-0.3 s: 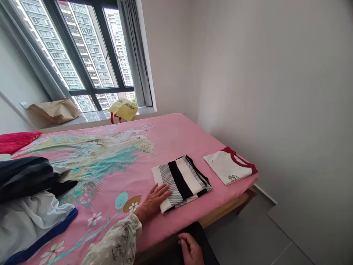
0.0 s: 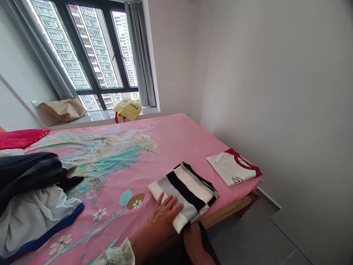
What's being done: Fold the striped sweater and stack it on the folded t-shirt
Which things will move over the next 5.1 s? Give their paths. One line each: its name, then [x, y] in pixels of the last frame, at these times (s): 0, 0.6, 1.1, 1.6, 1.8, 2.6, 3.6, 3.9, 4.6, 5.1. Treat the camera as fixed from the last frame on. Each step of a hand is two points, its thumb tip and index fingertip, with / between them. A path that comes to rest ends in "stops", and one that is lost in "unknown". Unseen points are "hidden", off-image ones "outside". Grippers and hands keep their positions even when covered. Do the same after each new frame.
black and white striped sweater: [184, 195] [181, 190] [161, 198] [160, 199] [161, 200] [161, 200] [161, 215] [160, 232] [252, 145] [235, 162]
left hand: [174, 220]/[183, 206] [164, 224]/[168, 211] [139, 229]/[141, 228] [143, 228]/[137, 233] [145, 230]/[140, 230] [138, 234]/[135, 245] [134, 234]/[140, 231] outside/[124, 243] [217, 133]/[216, 131] [214, 153]/[210, 156]

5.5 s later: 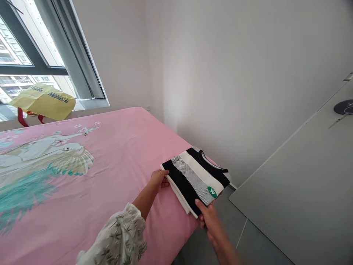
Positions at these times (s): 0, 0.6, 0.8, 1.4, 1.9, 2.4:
black and white striped sweater: [195, 179] [189, 190] [189, 191] [189, 189] [189, 187] [193, 199]
white t-shirt with red trim: [180, 198] [180, 198] [179, 200] [174, 204] [170, 208] [178, 216]
left hand: [171, 171]/[168, 173] [157, 171]/[154, 175] [157, 173]/[153, 177] [164, 181]/[164, 187] [167, 177]/[169, 175] [166, 178]/[167, 172]
right hand: [194, 198]/[197, 206] [180, 223]/[184, 240] [179, 222]/[183, 241] [187, 221]/[185, 227] [194, 197]/[192, 193] [208, 201]/[205, 193]

